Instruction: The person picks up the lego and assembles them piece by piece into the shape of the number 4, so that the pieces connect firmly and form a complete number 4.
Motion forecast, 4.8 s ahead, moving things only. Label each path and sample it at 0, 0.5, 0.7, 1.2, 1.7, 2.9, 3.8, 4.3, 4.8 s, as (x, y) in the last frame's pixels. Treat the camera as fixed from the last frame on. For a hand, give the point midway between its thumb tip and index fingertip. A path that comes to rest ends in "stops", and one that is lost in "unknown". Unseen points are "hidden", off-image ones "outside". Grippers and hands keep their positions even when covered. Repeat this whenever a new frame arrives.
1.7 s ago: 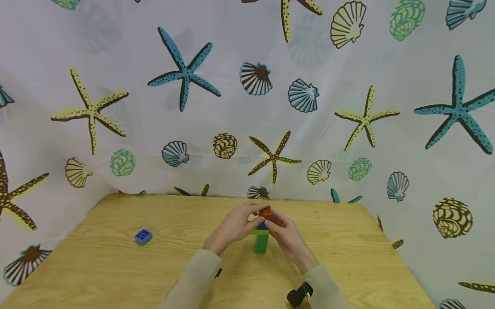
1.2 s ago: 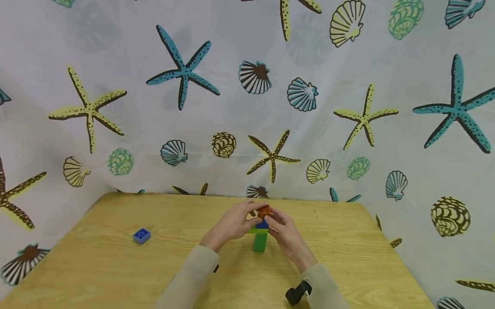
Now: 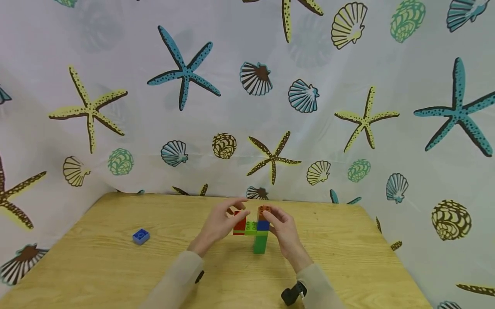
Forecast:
light blue lego brick: (141, 236) (141, 236) (141, 236) (141, 236) (141, 236) (141, 236) (147, 238) (161, 232) (172, 229)
left hand: (237, 201) (223, 198) (216, 197) (201, 199) (188, 207) (148, 225) (152, 229) (164, 225) (171, 221)

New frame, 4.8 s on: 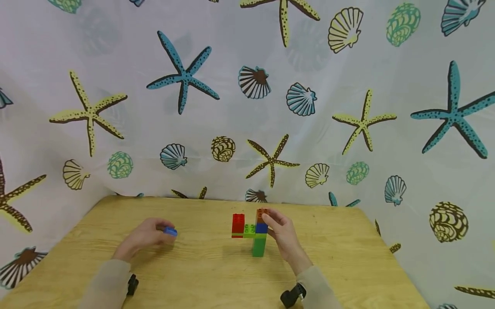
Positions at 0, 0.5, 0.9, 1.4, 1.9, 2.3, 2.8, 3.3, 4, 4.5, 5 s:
light blue lego brick: (170, 232) (180, 223) (184, 223) (199, 215) (207, 216) (212, 212) (223, 213) (235, 212) (238, 216) stops
left hand: (170, 224) (180, 216) (185, 216) (195, 209) (205, 209) (208, 206) (216, 207) (227, 206) (229, 211) stops

